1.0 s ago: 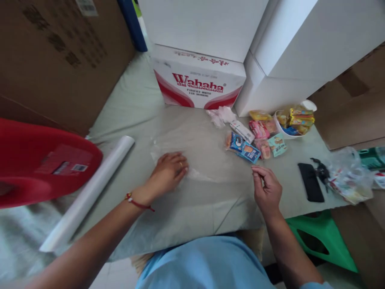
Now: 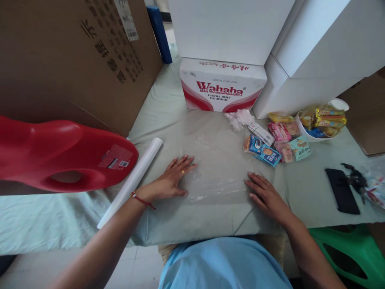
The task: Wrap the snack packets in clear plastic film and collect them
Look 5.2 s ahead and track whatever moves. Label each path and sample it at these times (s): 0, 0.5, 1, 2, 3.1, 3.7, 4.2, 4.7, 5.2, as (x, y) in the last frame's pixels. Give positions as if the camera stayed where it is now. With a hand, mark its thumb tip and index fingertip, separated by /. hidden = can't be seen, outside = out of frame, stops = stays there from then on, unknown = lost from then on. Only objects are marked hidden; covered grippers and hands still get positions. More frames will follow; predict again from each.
clear plastic film sheet: (217, 165) (218, 155) (210, 157) (222, 160) (210, 165) stops
white bowl of yellow snacks: (321, 124) (321, 124) (321, 124) (321, 124) (321, 124) (321, 124) (321, 124) (320, 123) (339, 129)
left hand: (187, 193)/(197, 165) (191, 160)/(192, 161) (185, 154)/(185, 161) (190, 176)/(200, 154) (195, 156)/(193, 144) stops
right hand: (250, 194)/(244, 184) (206, 197)/(199, 186) (225, 168)/(220, 173) unknown

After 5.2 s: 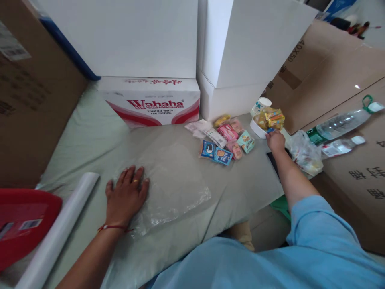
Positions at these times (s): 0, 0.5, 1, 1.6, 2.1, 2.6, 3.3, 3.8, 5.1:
white bowl of yellow snacks: (268, 122) (268, 113) (267, 105) (264, 101) stops
translucent pink bowl: hidden hidden hidden hidden hidden (91, 92) (82, 135) (119, 153) (205, 169)
light blue Q snack packet: hidden hidden hidden hidden hidden (86, 92) (52, 151) (84, 162) (146, 169)
bunch of assorted snack packets: hidden hidden hidden hidden hidden (83, 80) (67, 129) (114, 144) (152, 135)
left hand: (146, 179)/(143, 168) (147, 178)/(143, 167) (146, 179)/(142, 163) (147, 180)/(147, 162) (145, 181)/(143, 162) (146, 178)/(143, 167) (115, 153)/(109, 143) (132, 173)/(136, 172) (170, 177)/(176, 182)
right hand: (267, 135)/(268, 137) (268, 125)/(269, 127) (264, 117)/(265, 119) (260, 108)/(262, 110) (258, 108)/(259, 107) unknown

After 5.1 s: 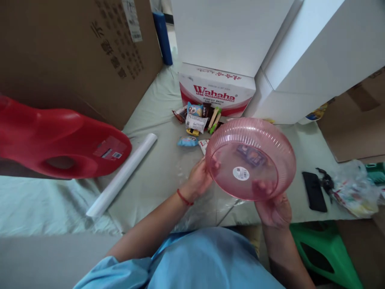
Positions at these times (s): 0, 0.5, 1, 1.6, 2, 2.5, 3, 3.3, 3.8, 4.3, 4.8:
clear plastic film sheet: (202, 193) (202, 193) (202, 193) (202, 193) (202, 193) (202, 193) (210, 195) (210, 193) (202, 188) (203, 182) (206, 180)
translucent pink bowl: (251, 159) (320, 142) (307, 139) stops
red and white snack packet: (204, 147) (204, 147) (204, 147) (204, 147) (229, 161) (206, 177) (211, 188) stops
left hand: (211, 157)/(215, 163) (195, 183)/(193, 167) (193, 185)/(194, 170) (193, 185)/(193, 169) (194, 185)/(192, 168) (188, 185)/(189, 170) (171, 222)/(178, 221) (174, 190)/(174, 193) (153, 179)/(154, 174) (205, 193)/(214, 186) (207, 193)/(214, 187)
right hand: (277, 195)/(271, 181) (314, 157)/(319, 160) (296, 148)/(298, 144) (201, 152)/(205, 142) (230, 167)/(223, 156) (216, 193)/(208, 180) (243, 221)/(236, 218) (243, 187)/(240, 188) (227, 186)/(221, 183) (218, 165)/(216, 155) (213, 168)/(211, 169)

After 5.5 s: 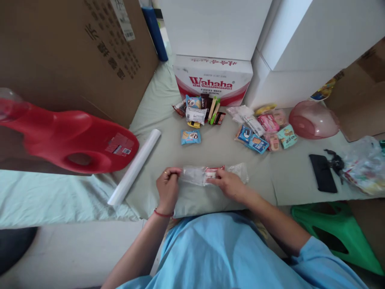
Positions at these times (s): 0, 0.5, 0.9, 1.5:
clear plastic film sheet: (208, 174) (219, 174) (225, 170) (221, 171)
left hand: (177, 171)/(182, 171) (200, 175)/(197, 177) (219, 184)/(225, 172) (218, 184)/(223, 174)
right hand: (217, 183)/(207, 181) (217, 189)/(206, 183) (235, 176)/(230, 174) (228, 170)/(230, 173)

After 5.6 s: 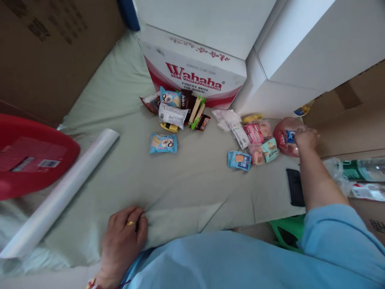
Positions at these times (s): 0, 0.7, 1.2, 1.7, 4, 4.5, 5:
blue cracker packet: (239, 161) (238, 166) (298, 125) (285, 135) (285, 135) hidden hidden
bright pink snack packet: (254, 133) (254, 133) (254, 133) (254, 133) (250, 136) (273, 139) (295, 142)

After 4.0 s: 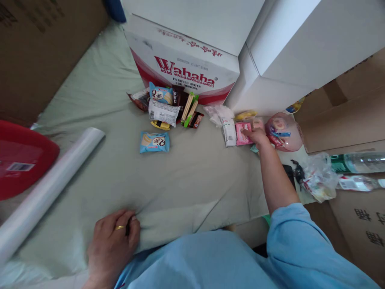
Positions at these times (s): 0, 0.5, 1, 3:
bright pink snack packet: (244, 133) (266, 136) (287, 139) (286, 142)
mint green snack packet: (254, 149) (254, 149) (254, 149) (287, 122)

